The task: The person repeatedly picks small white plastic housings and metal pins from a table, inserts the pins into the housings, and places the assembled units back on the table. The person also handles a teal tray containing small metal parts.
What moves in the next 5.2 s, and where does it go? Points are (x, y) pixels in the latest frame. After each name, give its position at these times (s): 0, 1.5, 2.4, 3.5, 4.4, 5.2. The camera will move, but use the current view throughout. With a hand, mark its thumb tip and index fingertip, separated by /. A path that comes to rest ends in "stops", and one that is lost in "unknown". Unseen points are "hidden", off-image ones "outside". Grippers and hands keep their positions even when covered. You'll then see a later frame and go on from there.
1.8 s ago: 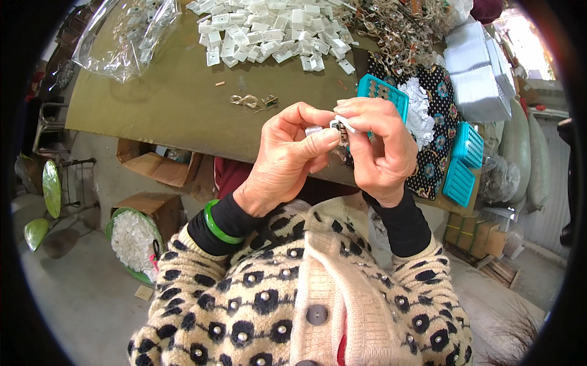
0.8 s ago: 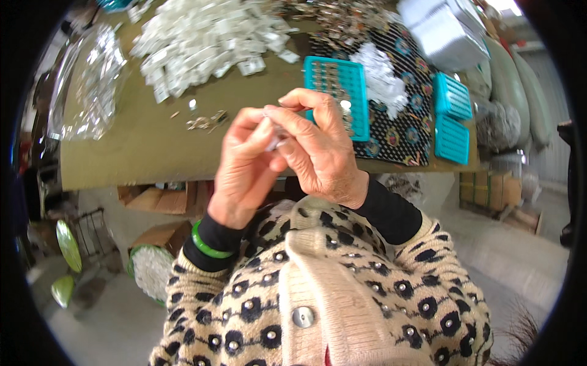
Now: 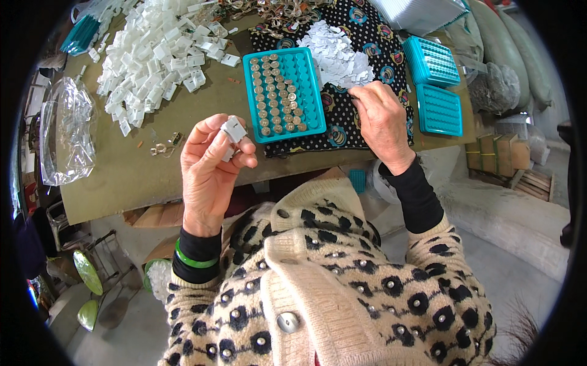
white plastic battery housing: (234, 129) (235, 141) (222, 137) (245, 134) (230, 141) hidden
white plastic housing with dark slot: (228, 154) hidden hidden hidden (208, 160) (137, 200)
small white insulating tab: hidden (318, 103) (229, 127) (253, 127) (238, 135) hidden
left hand: (219, 136)/(223, 118) (220, 145)/(227, 124) (206, 139)/(214, 121) (232, 133)/(238, 122) (221, 140)/(224, 132) (124, 181)/(124, 171)
right hand: (360, 101)/(355, 93) (321, 104)/(316, 95) (232, 129)/(236, 122) (262, 124)/(256, 123) (247, 136)/(241, 134) (180, 139)/(178, 139)

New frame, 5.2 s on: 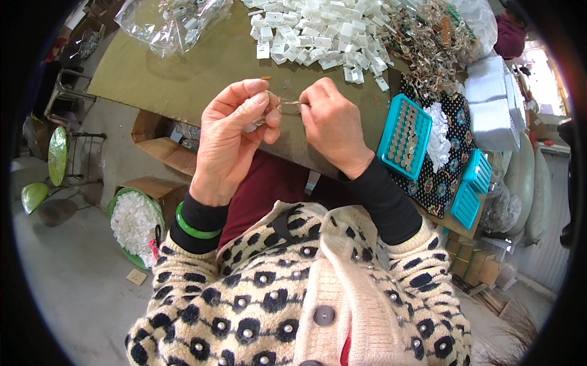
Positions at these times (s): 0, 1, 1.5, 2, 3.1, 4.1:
white plastic housing with dark slot: (254, 124) (305, 144) (330, 155) (335, 163) hidden (338, 117)
coiled LED wire with small circuit board: (290, 106) (352, 128) (360, 137) (366, 144) (351, 132) (375, 128)
left hand: (259, 96)/(264, 87) (342, 117)/(343, 117) (344, 120)/(345, 131) (352, 127)/(354, 137) (266, 52)/(254, 39) (359, 129)/(363, 103)
right hand: (307, 105)/(308, 104) (355, 137)/(360, 115) (360, 140)/(363, 136) (370, 141)/(370, 144) (357, 137)/(354, 131) (374, 133)/(378, 127)

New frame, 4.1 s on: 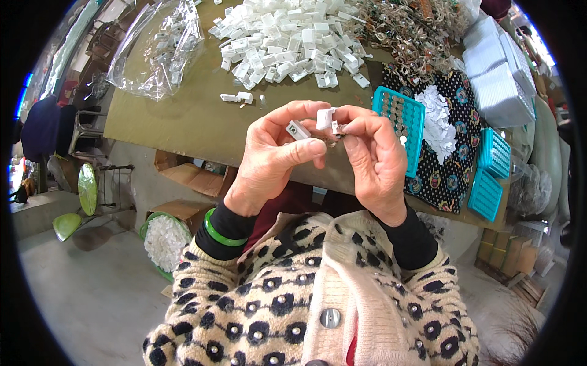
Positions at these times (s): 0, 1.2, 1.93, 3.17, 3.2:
white plastic housing with dark slot: (298, 131) (299, 139) (288, 139) (293, 137) (294, 138)
coiled LED wire with small circuit board: (338, 133) (346, 154) (340, 159) (338, 136) (337, 137)
left hand: (320, 138)/(323, 110) (322, 144)/(320, 121) (317, 144)/(313, 126) stops

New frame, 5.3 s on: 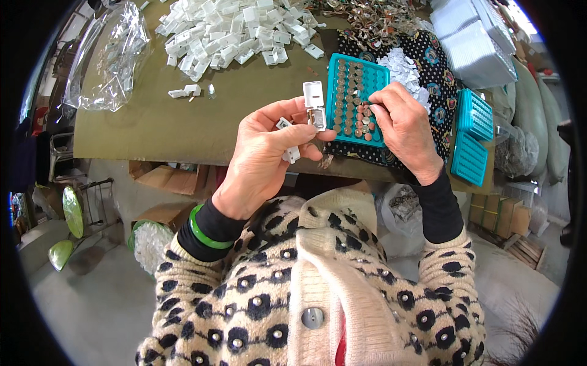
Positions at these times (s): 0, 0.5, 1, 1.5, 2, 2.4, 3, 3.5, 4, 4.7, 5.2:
white plastic housing with dark slot: (287, 135) (291, 137) (295, 130) (291, 132) (279, 162) (278, 165) (288, 163) (291, 161) (281, 140) (263, 155) (254, 149)
coiled LED wire with small circuit board: (325, 157) (333, 158) (326, 168) (324, 171) (293, 179) (308, 175) (320, 174) (314, 165) (299, 179) (285, 185) (298, 174)
white plastic battery housing: (316, 108) (321, 106) (326, 109) (321, 112) (300, 117) (312, 114) (322, 111) (322, 112) (321, 120) (292, 128) (281, 123)
silver button cell battery: hidden (361, 103) (327, 117) (321, 122) (316, 125) (313, 127) (322, 126) hidden hidden (293, 139) hidden
silver button cell battery: hidden hidden hidden hidden hidden (367, 115) (333, 113) (325, 122) (312, 125) (291, 130) hidden
left hand: (311, 125)/(315, 104) (319, 125)/(321, 102) (326, 133)/(324, 109) (321, 134)/(319, 111) (299, 124)/(299, 119) (298, 122)/(309, 109) (306, 120)/(317, 108) (308, 120)/(316, 112) (305, 136)/(307, 123) (277, 132)/(283, 120) (269, 129)/(270, 122)
right hand: (377, 105)/(374, 100) (369, 107)/(367, 102) (337, 128)/(340, 117) (332, 118)/(332, 110) (377, 114)/(374, 104) (372, 117)/(371, 109) (338, 116)/(342, 107) (329, 123)/(333, 117) (322, 129)/(322, 99) (301, 112)/(297, 102) (285, 127)/(281, 110)

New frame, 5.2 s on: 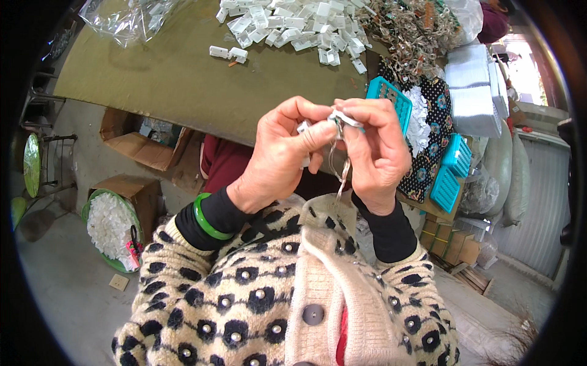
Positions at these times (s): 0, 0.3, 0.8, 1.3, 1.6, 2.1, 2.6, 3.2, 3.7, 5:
white plastic housing with dark slot: (304, 137) (308, 165) (312, 161) (316, 157) (320, 159) (314, 160) (315, 156) (306, 157) (307, 157) hidden
coiled LED wire with small circuit board: (344, 172) (331, 155) (307, 165) (340, 165) (341, 168) (336, 168) (337, 186) (319, 184) (322, 184) hidden
white plastic battery housing: (341, 122) (336, 129) (330, 134) (338, 131) (340, 134) (339, 135) (344, 149) (337, 151) (340, 147) hidden
small white insulating tab: hidden hidden hidden hidden hidden (399, 160) (370, 152) (344, 147) (348, 145) hidden
left hand: (329, 124)/(327, 117) (324, 118)/(326, 127) (325, 119)/(323, 117) (331, 130)/(334, 114) (337, 131)/(337, 117) (331, 131)/(338, 117) (339, 141)/(343, 132) (335, 145)/(338, 138) (334, 138)/(336, 137) (221, 56)/(224, 41)
right hand: (341, 127)/(348, 111) (330, 133)/(339, 111) (333, 147)/(348, 120) (412, 163)/(414, 156) (417, 166)/(415, 159) (401, 162)/(407, 159) (376, 154)/(384, 153) (352, 149)/(355, 147) (353, 148)/(357, 145) (376, 165)/(382, 163)

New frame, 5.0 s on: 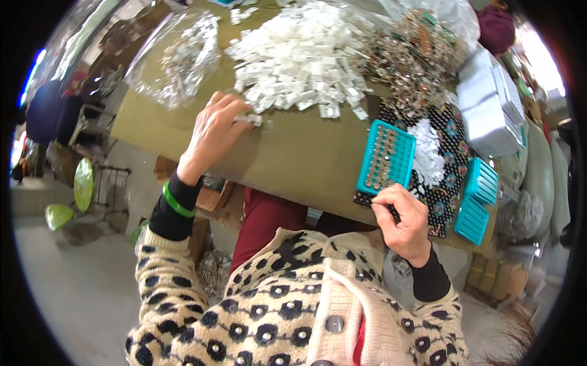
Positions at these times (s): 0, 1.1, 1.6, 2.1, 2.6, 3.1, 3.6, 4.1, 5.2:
white plastic battery housing: (248, 119) (305, 146) (313, 143) (321, 136) (335, 155) (335, 156) (316, 156) (304, 147) (311, 147)
coiled LED wire with small circuit board: hidden hidden (362, 66) (345, 145) (351, 182) (347, 171) (340, 166) (329, 164) (330, 169)
left hand: (245, 120)/(245, 108) (307, 153)/(320, 141) (313, 154)/(331, 133) (319, 154)/(323, 130) (333, 175)/(330, 155) (336, 167)/(332, 158) (318, 160)/(317, 161) (308, 156)/(305, 139) (314, 153)/(305, 135)
right hand: (377, 203)/(380, 202) (348, 70)/(352, 68) (362, 62)/(363, 65) (347, 151)/(350, 146) (350, 169)/(350, 167) (352, 177)/(354, 171) (338, 166)/(344, 165) (327, 166)/(333, 165) (335, 174)/(339, 173)

